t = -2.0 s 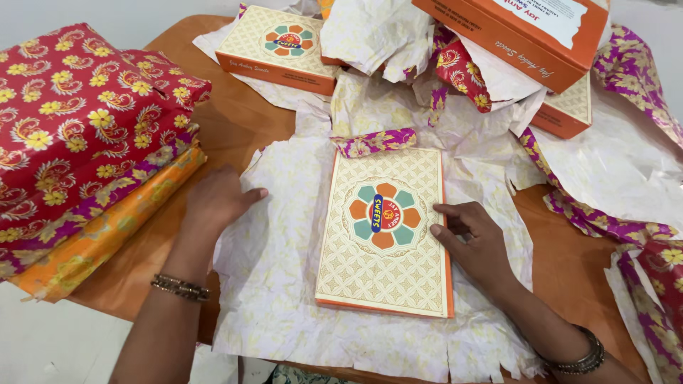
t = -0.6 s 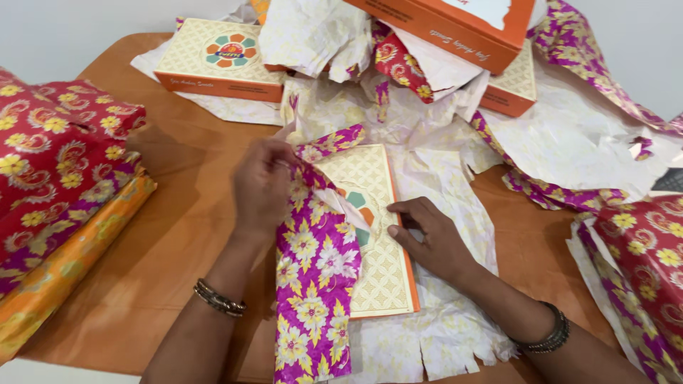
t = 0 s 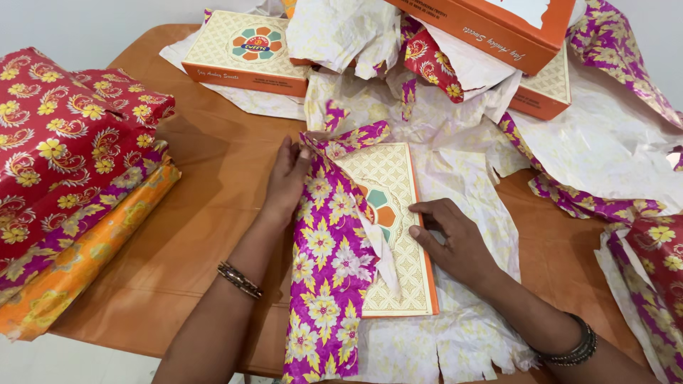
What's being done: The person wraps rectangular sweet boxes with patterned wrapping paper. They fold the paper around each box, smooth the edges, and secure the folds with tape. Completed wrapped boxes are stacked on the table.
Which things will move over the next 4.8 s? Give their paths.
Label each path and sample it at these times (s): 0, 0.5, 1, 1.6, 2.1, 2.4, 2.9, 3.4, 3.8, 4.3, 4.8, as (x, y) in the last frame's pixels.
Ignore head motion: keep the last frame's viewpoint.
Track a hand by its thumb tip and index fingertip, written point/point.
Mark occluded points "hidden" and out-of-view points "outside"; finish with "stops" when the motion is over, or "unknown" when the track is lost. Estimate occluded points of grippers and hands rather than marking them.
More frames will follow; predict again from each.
purple floral wrapping paper: (374, 256) (366, 254) (367, 238) (360, 236) (367, 238) (378, 241) (402, 244) (407, 237) (377, 236) (363, 242) (365, 243)
small blue and white glue sachet: hidden hidden hidden hidden hidden hidden hidden hidden (562, 144) (378, 184) (331, 138)
left hand: (307, 151)/(293, 136) (308, 142)/(315, 142) (320, 137)/(322, 138) (311, 127)/(310, 129) (346, 203)/(334, 168) (344, 202)/(336, 171) (342, 200)/(337, 171) (343, 200)/(338, 171) (344, 200)/(339, 172) (352, 198)/(347, 177) (331, 193)/(327, 184)
right hand: (413, 230)/(413, 209) (378, 187)/(363, 174) (361, 146)/(364, 120) (340, 168)/(333, 149) (361, 152)/(355, 147) (443, 136)/(444, 129) (477, 198)/(481, 198) (488, 204)/(479, 186) (551, 154)/(559, 155) (381, 190)/(381, 185) (344, 139)/(327, 132)

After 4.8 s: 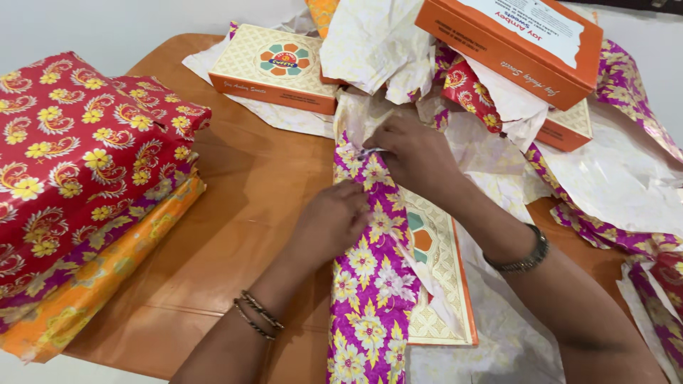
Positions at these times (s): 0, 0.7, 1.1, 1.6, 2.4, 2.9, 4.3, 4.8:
small blue and white glue sachet: (371, 153) (364, 162) (410, 184) (403, 250) (433, 308) (410, 320) (412, 189) (418, 226)
left hand: (368, 208)/(362, 198) (377, 215)/(374, 205) stops
right hand: (385, 155)/(368, 147) (372, 166)/(360, 164) (411, 182)/(399, 182) (417, 249)/(396, 240) (434, 299)/(413, 297) (424, 317)/(409, 316) (418, 183)/(405, 185) (430, 221)/(417, 227)

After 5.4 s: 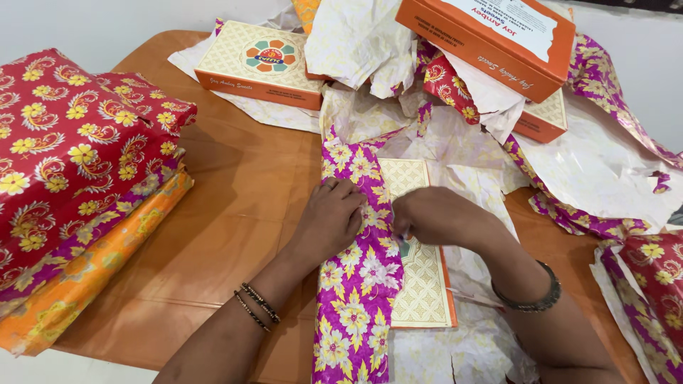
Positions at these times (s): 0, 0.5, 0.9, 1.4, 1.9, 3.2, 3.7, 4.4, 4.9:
purple floral wrapping paper: (390, 256) (377, 259) (382, 249) (385, 241) (390, 257) (391, 258) (398, 253) (382, 246) (381, 252)
small blue and white glue sachet: (406, 239) (391, 289) (357, 325) (370, 307) (370, 188) hidden (531, 231) stops
right hand: (419, 232)/(402, 236) (406, 283)/(396, 285) (372, 322)/(358, 321) (386, 302)/(369, 304) (384, 188)/(369, 178) (519, 207)/(520, 203) (501, 207)/(503, 180) (391, 209)/(397, 166) (376, 259)/(366, 243)

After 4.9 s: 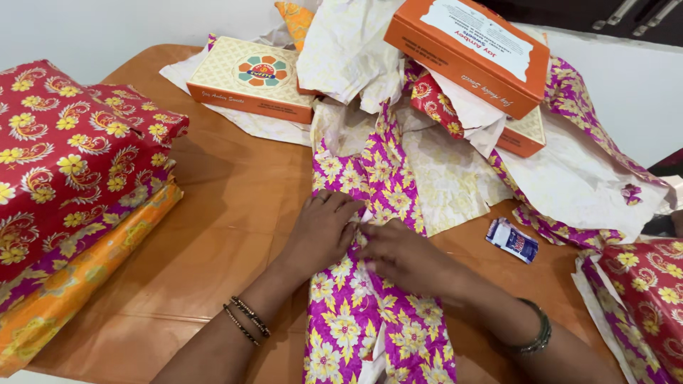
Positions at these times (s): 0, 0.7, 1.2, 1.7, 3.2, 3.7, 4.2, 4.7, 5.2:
purple floral wrapping paper: (374, 261) (373, 246) (372, 243) (374, 249) (380, 248) stops
small blue and white glue sachet: (512, 240) (512, 240) (512, 240) (500, 225) (436, 165) (398, 163) (388, 170) (409, 181) (422, 229)
left hand: (354, 227)/(359, 208) (381, 201)/(392, 168) (375, 199)/(373, 164) (375, 198)/(371, 164) (378, 198)/(367, 168) (379, 199)/(366, 170) (381, 203)/(362, 173) stops
right hand: (369, 268)/(359, 253) (366, 280)/(356, 254) (334, 338)/(306, 314) (491, 233)/(497, 210) (433, 162)/(436, 149) (392, 164)/(392, 145) (389, 168)/(379, 164) (412, 177)/(408, 175) (430, 184)/(418, 185)

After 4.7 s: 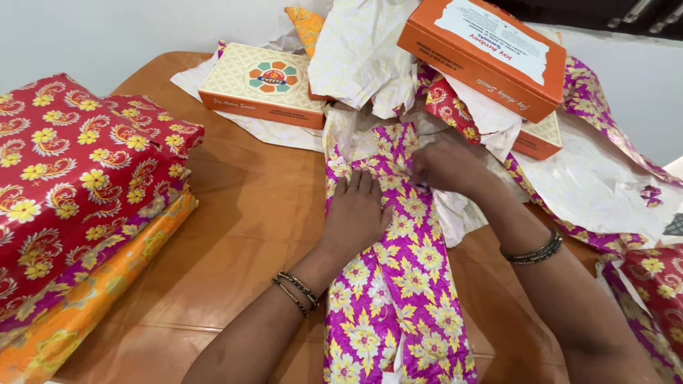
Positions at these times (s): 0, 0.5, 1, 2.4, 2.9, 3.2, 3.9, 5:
small blue and white glue sachet: (420, 183) (435, 233) (454, 302) (406, 358) (422, 332) (396, 333) (393, 343) (464, 246)
left hand: (392, 206)/(372, 180) (389, 203)/(371, 177) (387, 202)/(369, 174) (384, 202)/(370, 174) (382, 197)/(371, 172) stops
right hand: (423, 179)/(419, 177) (442, 187)/(429, 188) (465, 298)/(442, 303) (433, 357)/(413, 351) (451, 339)/(430, 334) (425, 341)/(404, 333) (421, 344)/(393, 336) (464, 253)/(457, 247)

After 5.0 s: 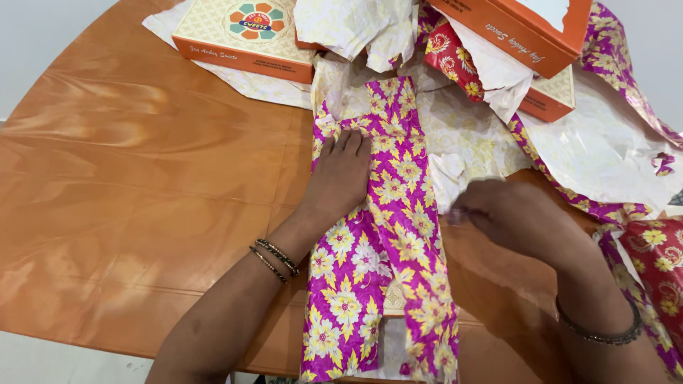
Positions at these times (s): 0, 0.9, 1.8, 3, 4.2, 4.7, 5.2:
purple floral wrapping paper: (376, 229) (377, 234) (374, 236) (371, 229) (374, 236) (374, 242) (378, 247)
small blue and white glue sachet: (458, 215) (413, 283) (504, 205) stops
left hand: (370, 163)/(365, 136) (383, 190)/(391, 147) (378, 184)/(370, 140) (329, 118)/(322, 127) (341, 133)/(331, 140) (344, 136)/(335, 136) (346, 138)/(349, 133)
right hand: (457, 224)/(450, 217) (426, 288)/(412, 274) (372, 155)/(367, 138) (372, 157)/(365, 133) (402, 135)/(402, 127) (400, 140)/(402, 132) (398, 159)/(383, 142)

